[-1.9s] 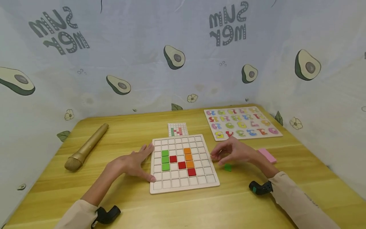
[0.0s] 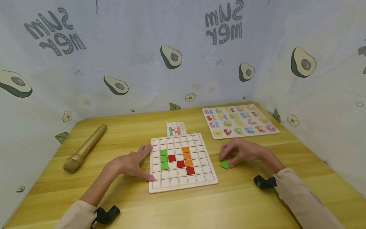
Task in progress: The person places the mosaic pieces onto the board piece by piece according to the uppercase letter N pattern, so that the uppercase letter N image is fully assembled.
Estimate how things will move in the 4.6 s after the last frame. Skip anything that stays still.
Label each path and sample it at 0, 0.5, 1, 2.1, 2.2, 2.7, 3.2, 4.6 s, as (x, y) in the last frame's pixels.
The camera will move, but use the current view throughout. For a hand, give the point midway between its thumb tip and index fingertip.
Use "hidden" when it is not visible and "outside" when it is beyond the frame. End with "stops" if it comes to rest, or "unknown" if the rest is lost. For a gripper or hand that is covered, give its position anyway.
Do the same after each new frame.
green square mosaic tile: (225, 165) (223, 167) (223, 166) (212, 162) (208, 162) (193, 162) (170, 168) (165, 174)
right hand: (232, 165) (231, 168) (231, 167) (219, 159) (215, 159) (199, 159) (178, 165) (171, 172)

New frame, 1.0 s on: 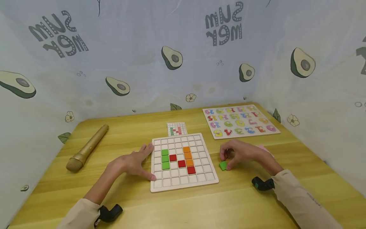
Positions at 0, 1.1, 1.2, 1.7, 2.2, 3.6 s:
green square mosaic tile: (223, 165) (213, 162) (209, 162) (194, 161) (171, 167) (166, 173)
right hand: (232, 166) (219, 158) (216, 158) (200, 159) (179, 165) (172, 172)

